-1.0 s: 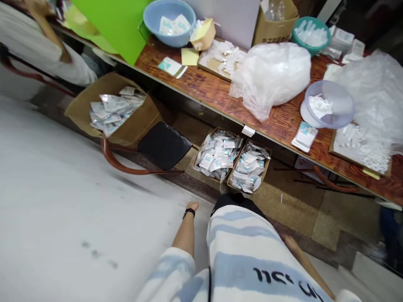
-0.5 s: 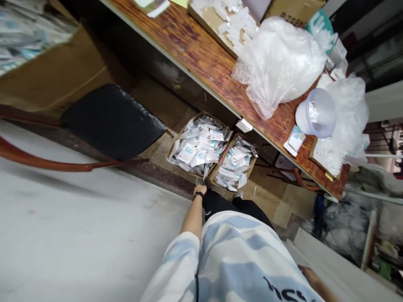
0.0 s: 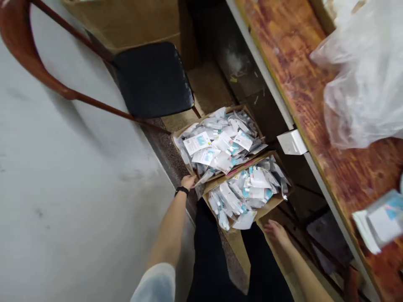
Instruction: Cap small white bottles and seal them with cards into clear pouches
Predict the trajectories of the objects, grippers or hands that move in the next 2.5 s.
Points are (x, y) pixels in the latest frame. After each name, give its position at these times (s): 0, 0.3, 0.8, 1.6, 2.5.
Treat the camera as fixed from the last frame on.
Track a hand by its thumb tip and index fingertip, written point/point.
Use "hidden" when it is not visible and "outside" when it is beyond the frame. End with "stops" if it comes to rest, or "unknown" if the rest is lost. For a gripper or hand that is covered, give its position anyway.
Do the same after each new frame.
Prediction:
wide cardboard box full of sealed pouches: (218, 144) (222, 143) (211, 143) (209, 145) (208, 147)
narrow cardboard box full of sealed pouches: (247, 192) (247, 192) (248, 198) (247, 203) (242, 198)
left hand: (198, 173)/(197, 176) (198, 174)/(196, 176) (203, 181)/(204, 183) (207, 185)/(207, 184) (206, 187)/(207, 190)
right hand: (268, 224)/(267, 225) (254, 214)/(253, 217) (232, 228)/(233, 225) (223, 219)/(223, 216) (228, 221)/(230, 218)

